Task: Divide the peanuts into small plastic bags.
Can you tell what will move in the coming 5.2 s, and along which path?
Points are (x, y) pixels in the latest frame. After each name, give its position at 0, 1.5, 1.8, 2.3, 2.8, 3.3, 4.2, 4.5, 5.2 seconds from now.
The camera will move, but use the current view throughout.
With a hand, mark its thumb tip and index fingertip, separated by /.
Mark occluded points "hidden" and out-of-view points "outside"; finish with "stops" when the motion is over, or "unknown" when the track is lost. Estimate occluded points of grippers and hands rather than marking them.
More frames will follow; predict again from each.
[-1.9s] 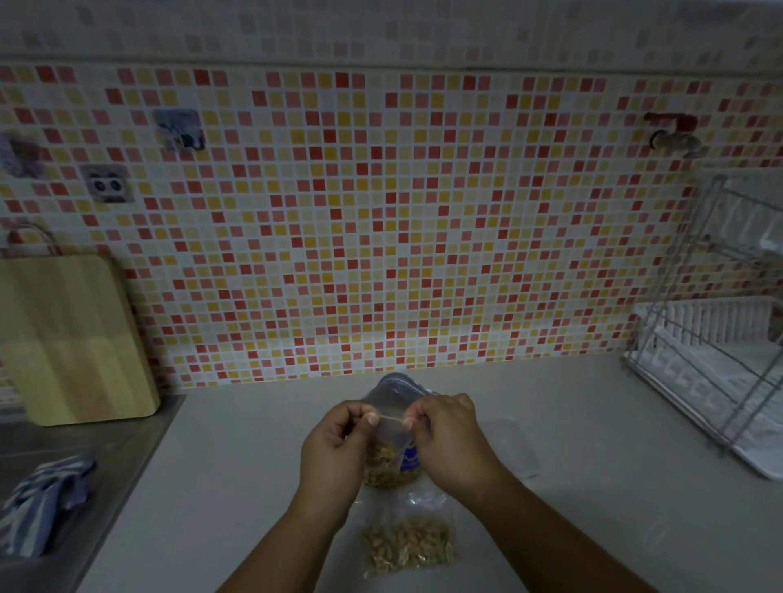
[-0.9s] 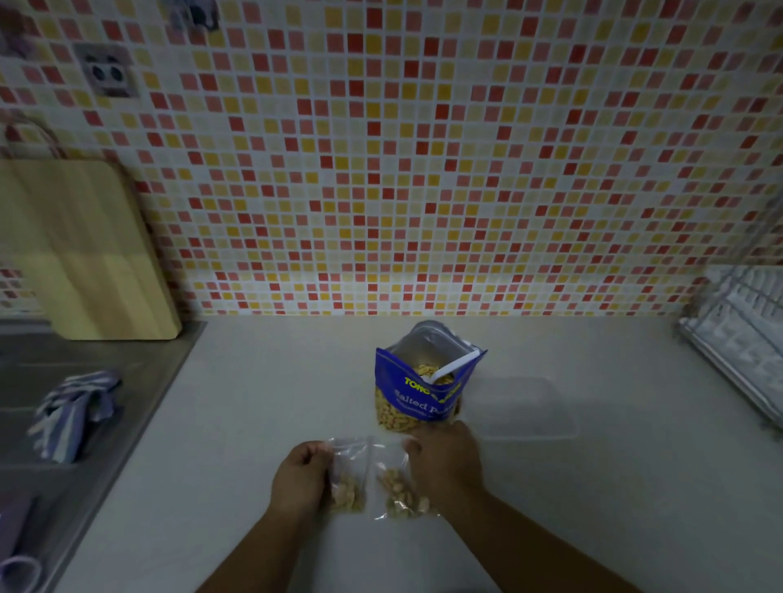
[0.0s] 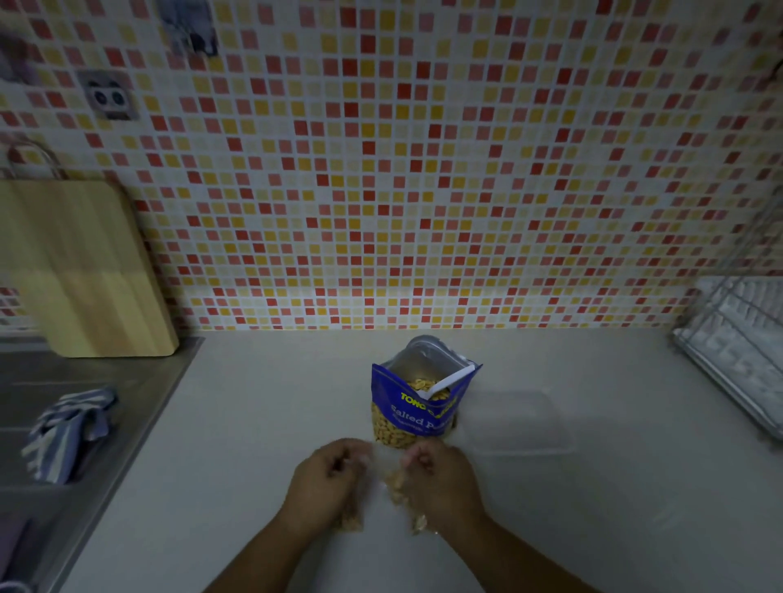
small clear bag of peanuts: (391, 479) (421, 413) (399, 480) (382, 493) hidden hidden (391, 526) (391, 526) hidden
small clear bag of peanuts: hidden (439, 503) (439, 503) (439, 503) (439, 503) (443, 499) (446, 455) (442, 460) (411, 497)
left hand: (364, 458)/(372, 456) (394, 372)/(407, 385) (374, 439)/(384, 450) (361, 462)/(353, 473) (391, 458)/(397, 455) (417, 467)/(421, 456) (443, 418)/(454, 430) (432, 416)/(437, 413) (391, 458)/(397, 472)
right hand: (402, 462)/(401, 470) (452, 379)/(449, 389) (411, 454)/(411, 469) (389, 512)/(408, 496) (457, 433)/(463, 435) (452, 466)/(458, 466) (438, 412)/(436, 413) (440, 407)/(435, 410) (423, 461)/(431, 470)

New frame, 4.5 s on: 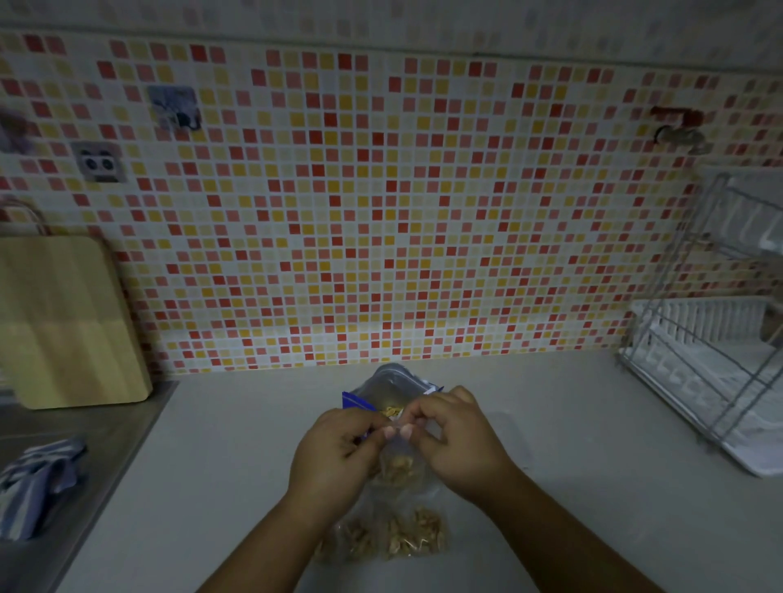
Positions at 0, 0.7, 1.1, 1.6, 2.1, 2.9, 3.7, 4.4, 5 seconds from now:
small clear bag of peanuts: (396, 462) (377, 510) (372, 522) (376, 525) (382, 550) stops
small clear bag of peanuts: (414, 529) (414, 529) (414, 529) (414, 529) (407, 499) (401, 497) (391, 521) (399, 535) (399, 535)
small clear bag of peanuts: hidden hidden hidden hidden (433, 532) (433, 532) (433, 532) (419, 497) (409, 478)
left hand: (390, 428)/(397, 429) (361, 481)/(367, 492) (351, 491)/(351, 503) (347, 493)/(350, 495) (377, 480)/(376, 462) (390, 472)/(390, 478) (370, 488)/(373, 498) (398, 467)/(404, 467) (398, 457)/(400, 463)
right hand: (399, 423)/(395, 426) (391, 481)/(398, 487) (391, 487)/(392, 501) (402, 519)/(406, 508) (419, 480)/(418, 479) (402, 473)/(402, 474) (425, 490)/(428, 486) (429, 491)/(424, 493) (414, 453)/(414, 454)

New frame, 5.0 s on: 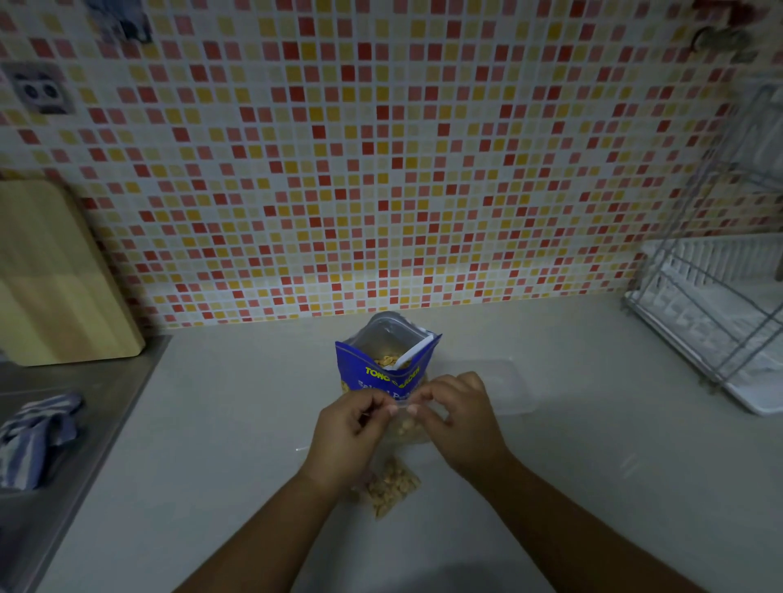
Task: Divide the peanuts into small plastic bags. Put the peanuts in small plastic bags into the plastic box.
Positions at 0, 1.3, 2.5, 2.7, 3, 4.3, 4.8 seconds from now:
small clear bag of peanuts: (406, 425) (404, 428) (389, 489) (391, 492) (415, 497) stops
clear plastic box: (495, 389) (495, 389) (495, 389) (495, 389) (495, 389) (483, 443) (482, 453)
clear plastic lid: (495, 384) (495, 384) (495, 384) (495, 384) (495, 384) (479, 440) (477, 450)
left hand: (394, 405)/(397, 411) (386, 405)/(384, 411) (364, 476)/(349, 437) (364, 475)/(348, 439) (413, 445)/(404, 415) (480, 489)/(453, 392) (476, 499)/(429, 394)
right hand: (411, 401)/(412, 402) (424, 405)/(425, 410) (407, 468)/(423, 443) (407, 472)/(421, 449) (433, 435)/(442, 412) (496, 489)/(462, 399) (490, 500)/(461, 403)

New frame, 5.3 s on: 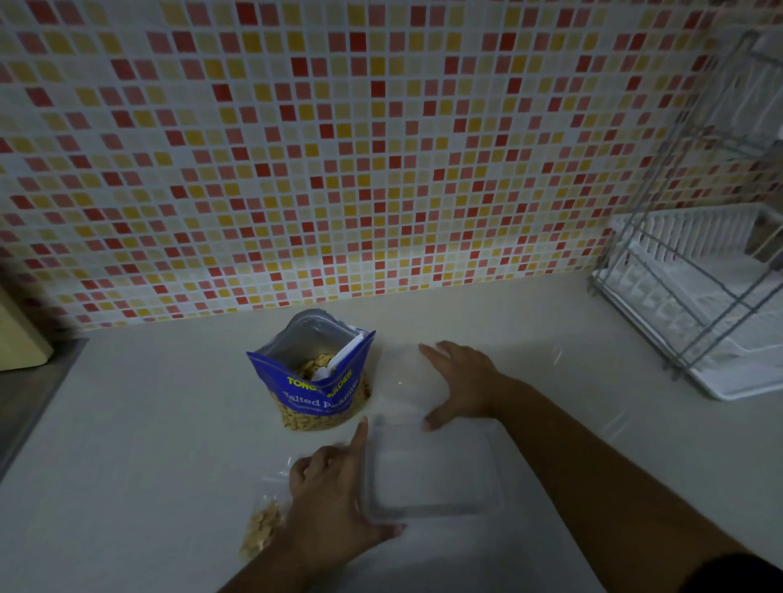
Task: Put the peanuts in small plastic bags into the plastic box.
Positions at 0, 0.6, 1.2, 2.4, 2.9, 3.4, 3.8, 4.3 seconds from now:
small clear bag of peanuts: (329, 536) (329, 536) (329, 536) (329, 536) (321, 522) (315, 513) (320, 471) (432, 475)
clear plastic box: (431, 471) (435, 470) (433, 468) (430, 487) stops
left hand: (406, 530)/(356, 410) (413, 533)/(369, 453) (413, 540)/(366, 449) (291, 450)/(304, 436) (295, 492)/(293, 479) (279, 488)/(289, 484) (302, 438)/(299, 456) (407, 424)/(416, 433)
right hand: (421, 426)/(421, 342) (424, 423)/(408, 357) (410, 409)/(409, 346) (361, 420)/(364, 411) (329, 471)/(337, 461) (321, 460)/(316, 457) (339, 431)/(331, 429) (452, 437)/(440, 432)

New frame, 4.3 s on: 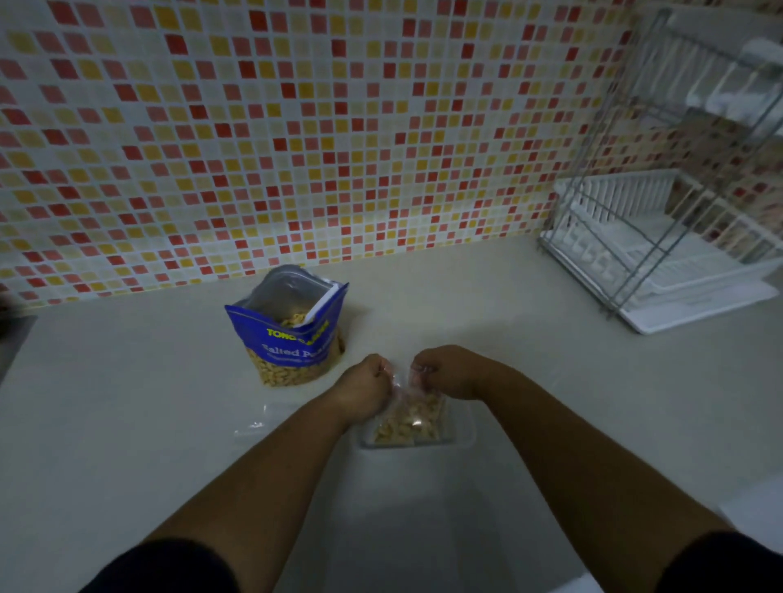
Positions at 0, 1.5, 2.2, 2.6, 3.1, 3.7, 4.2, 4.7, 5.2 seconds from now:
small clear bag of peanuts: hidden (257, 475) (254, 483) (308, 423) (400, 424) hidden hidden hidden hidden
small clear bag of peanuts: hidden (288, 448) (274, 472) (303, 426) (421, 420) hidden hidden hidden hidden
small clear bag of peanuts: (410, 413) (424, 414) (424, 414) (424, 414) (424, 414) (411, 430) (403, 416) stops
clear plastic box: (417, 419) (417, 419) (417, 419) (417, 419) (417, 419) (417, 419) (413, 400) (406, 404) (407, 405)
left hand: (384, 372)/(393, 379) (269, 431)/(267, 395) (251, 445)/(257, 448) (296, 390)/(299, 395) (394, 390)/(401, 389) (392, 409)/(385, 400) (400, 430)/(379, 352) (387, 458)/(364, 357) (387, 448)/(351, 359)
right hand: (425, 379)/(415, 378) (294, 422)/(305, 396) (276, 445)/(285, 421) (302, 398)/(312, 391) (409, 394)/(408, 384) (417, 408)/(411, 403) (398, 346)/(399, 322) (382, 371)/(388, 313) (385, 323)/(386, 309)

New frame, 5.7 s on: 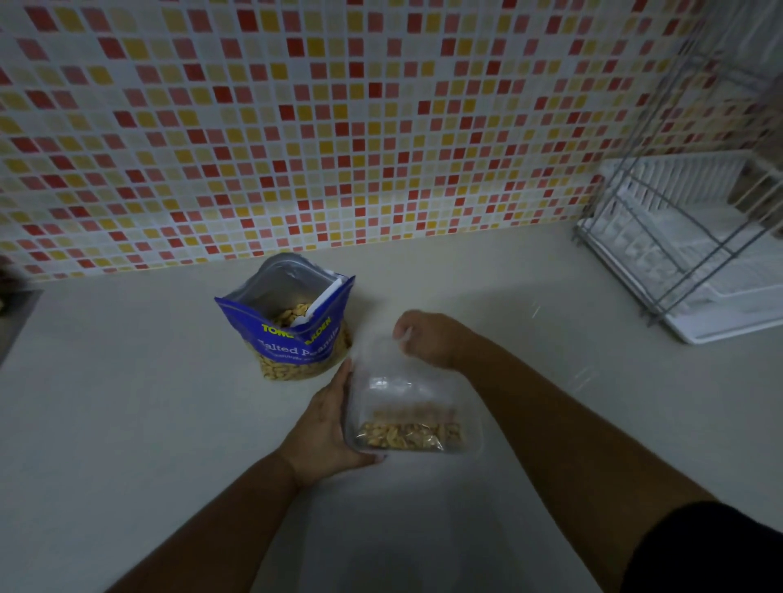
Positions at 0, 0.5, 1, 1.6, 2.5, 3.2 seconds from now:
clear plastic box: (412, 418) (410, 415) (411, 415) (413, 418) (399, 426) (410, 348)
clear plastic lid: (410, 377) (408, 402) (409, 405) (413, 410) (399, 414) (408, 337)
left hand: (390, 457)/(353, 352) (390, 459)/(351, 356) (394, 460)/(355, 356) (393, 461)/(364, 367) (386, 403)/(371, 380) (400, 339)/(383, 299)
right hand: (403, 346)/(397, 340) (400, 372)/(395, 365) (403, 359)/(396, 362) (400, 421)/(392, 370) (407, 401)/(416, 385) (416, 322)/(415, 295)

